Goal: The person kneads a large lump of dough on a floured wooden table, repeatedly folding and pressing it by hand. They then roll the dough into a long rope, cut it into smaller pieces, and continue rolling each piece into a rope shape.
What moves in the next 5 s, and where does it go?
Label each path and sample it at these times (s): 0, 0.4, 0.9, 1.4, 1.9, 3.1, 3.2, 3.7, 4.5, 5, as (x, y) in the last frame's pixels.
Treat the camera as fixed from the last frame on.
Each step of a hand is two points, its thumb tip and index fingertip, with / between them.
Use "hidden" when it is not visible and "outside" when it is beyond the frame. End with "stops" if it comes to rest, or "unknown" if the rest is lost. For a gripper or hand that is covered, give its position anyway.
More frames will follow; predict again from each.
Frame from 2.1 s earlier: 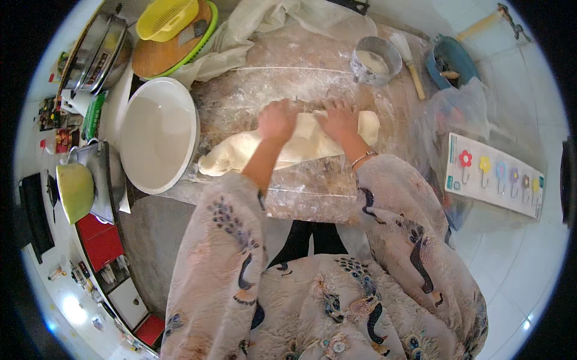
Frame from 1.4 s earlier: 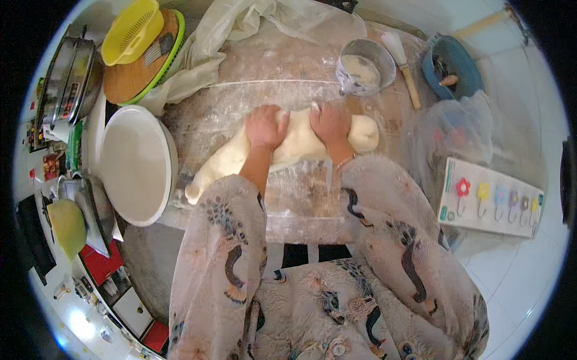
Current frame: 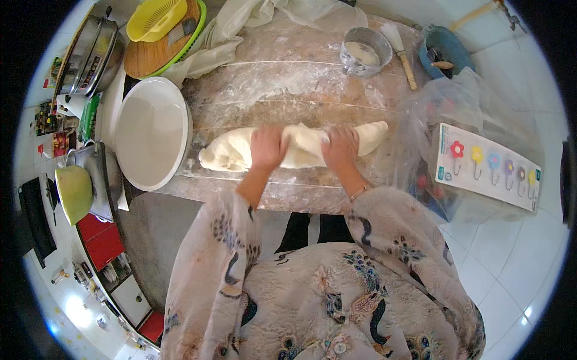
long roll of pale dough: (296, 147) (296, 134) (284, 146) (278, 126) (275, 152) (270, 121) (263, 113) (281, 156) (271, 128) (285, 157)
left hand: (288, 138)/(281, 131) (290, 117)/(282, 108) (261, 133)/(252, 132) (249, 106)/(241, 103) (234, 169)/(230, 163) (246, 136)/(229, 124) (238, 123)/(225, 116) (256, 174)/(246, 168) (234, 131)/(233, 123) (279, 176)/(265, 158)
right hand: (321, 141)/(326, 132) (327, 108)/(333, 105) (283, 136)/(295, 128) (290, 94)/(299, 94) (257, 162)/(265, 145) (284, 104)/(289, 84) (280, 87)/(284, 71) (296, 140)/(299, 129) (253, 115)/(258, 96) (295, 164)/(298, 143)

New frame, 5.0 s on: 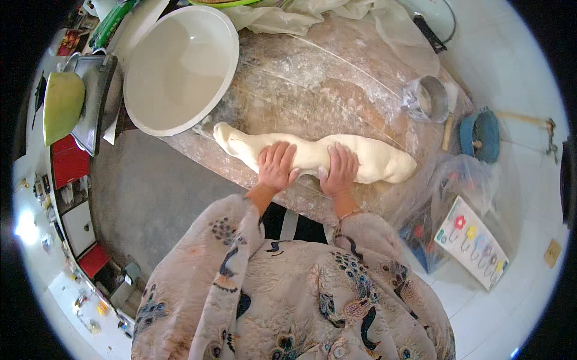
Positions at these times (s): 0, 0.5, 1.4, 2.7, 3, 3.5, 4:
long roll of pale dough: (314, 155) (319, 112) (302, 126) (320, 117) (321, 104) (298, 135) (300, 121)
left hand: (299, 170)/(293, 146) (309, 89)/(297, 91) (244, 111)/(237, 115) (292, 134)/(298, 93) (272, 86)/(260, 64) (244, 132)/(241, 106) (326, 128)/(328, 111)
right hand: (321, 166)/(332, 147) (337, 87)/(344, 93) (294, 96)/(309, 83) (369, 133)/(383, 126) (362, 150)/(385, 132) (339, 176)/(350, 157) (338, 130)/(350, 113)

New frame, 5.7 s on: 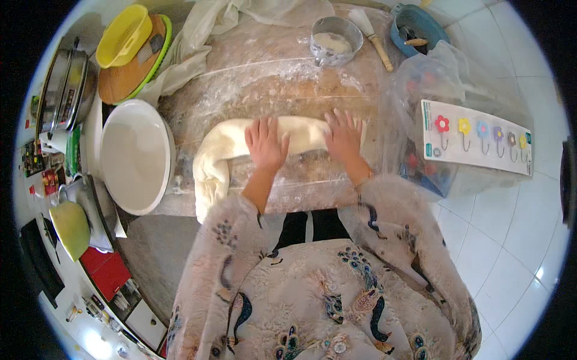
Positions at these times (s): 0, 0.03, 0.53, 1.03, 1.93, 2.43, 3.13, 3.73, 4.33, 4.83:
long roll of pale dough: (254, 136) (252, 139) (258, 107) (261, 136) (251, 124) (289, 125) (258, 119) (269, 146) (260, 124) (267, 135)
left hand: (283, 136)/(272, 121) (285, 143)/(275, 126) (267, 89)/(259, 80) (288, 149)/(279, 122) (231, 150)/(242, 150) (268, 158)/(264, 154) (226, 141)/(215, 137) (249, 201)/(231, 188) (216, 155)/(216, 156) (249, 163)/(234, 153)
right hand: (320, 132)/(322, 111) (325, 138)/(327, 117) (320, 87)/(325, 76) (333, 143)/(343, 119) (292, 128)/(290, 94) (334, 102)/(331, 80) (234, 114)/(229, 97) (243, 182)/(237, 165) (222, 133)/(234, 129) (257, 141)/(250, 129)

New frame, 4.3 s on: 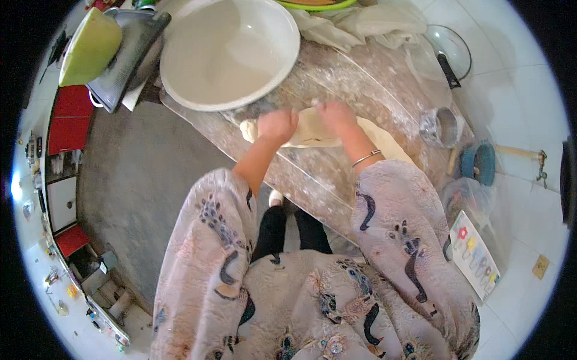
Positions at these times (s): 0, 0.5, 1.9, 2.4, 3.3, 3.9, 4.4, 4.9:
long roll of pale dough: (352, 131) (350, 144) (354, 124) (349, 102) (323, 160) (334, 155) (308, 138) (326, 137)
left hand: (296, 120)/(290, 120) (317, 151)/(310, 133) (292, 145)/(284, 118) (306, 124)/(295, 92) (319, 91)/(326, 75) (308, 162)/(324, 140) (273, 133)/(284, 119) (334, 130)/(328, 119)
right hand: (318, 109)/(325, 115) (337, 141)/(338, 127) (358, 94)/(362, 83) (370, 86)/(382, 76) (281, 135)/(291, 138) (369, 186)/(389, 173) (359, 182)/(372, 172) (377, 130)/(391, 123)

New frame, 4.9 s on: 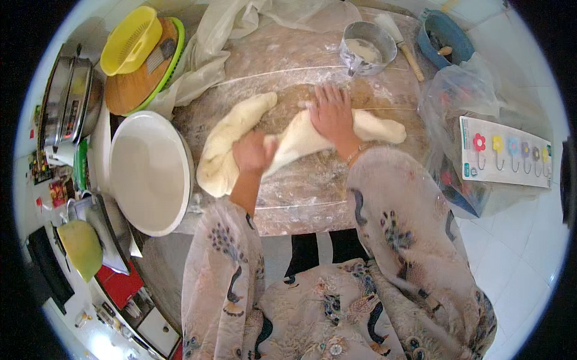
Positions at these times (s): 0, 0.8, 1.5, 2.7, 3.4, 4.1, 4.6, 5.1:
long roll of pale dough: (275, 155) (274, 184) (279, 182) (253, 175) (258, 194) (251, 207) (258, 190) (252, 205)
left hand: (276, 143)/(266, 138) (331, 159)/(315, 136) (316, 186)/(312, 160) (243, 176)/(243, 160) (322, 197)/(310, 172) (304, 210)/(293, 187) (288, 175)/(277, 154) (287, 223)/(278, 195)
right hand: (312, 106)/(319, 86) (355, 133)/(359, 114) (356, 166)/(360, 138) (326, 112)/(329, 111) (358, 164)/(361, 140) (326, 203)/(323, 179) (335, 127)/(337, 105) (363, 179)/(369, 155)

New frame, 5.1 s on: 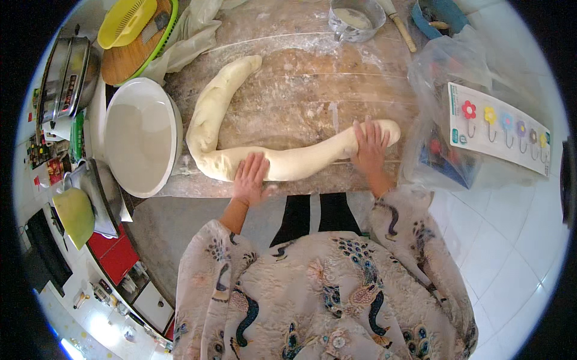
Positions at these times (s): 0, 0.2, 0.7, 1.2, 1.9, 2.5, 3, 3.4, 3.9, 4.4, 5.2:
long roll of pale dough: (234, 164) (231, 148) (233, 163) (227, 150) (233, 163) (230, 160) (230, 160) (230, 160) (230, 160) (230, 160) (224, 140)
round metal flour sieve: (356, 19) (356, 19) (356, 19) (356, 19) (360, 15) (326, 30) (363, 50) (357, 14) (352, 12) (347, 10) (347, 10)
left hand: (272, 186)/(264, 158) (267, 135)/(251, 111) (269, 152)/(259, 136) (269, 147)/(260, 124) (289, 143)/(279, 120) (301, 56)/(290, 44) (340, 78)/(324, 61) (347, 39)/(338, 39) (318, 162)/(319, 155) (269, 172)/(269, 166) (268, 81)/(253, 72)
right hand: (350, 145)/(357, 122) (349, 95)/(356, 72) (277, 152)/(275, 130) (272, 96)/(282, 71) (367, 27)/(358, 40) (349, 51)/(356, 34) (339, 73)/(340, 68) (361, 15)/(358, 12) outside (294, 78)/(288, 75) (310, 64)/(320, 42)

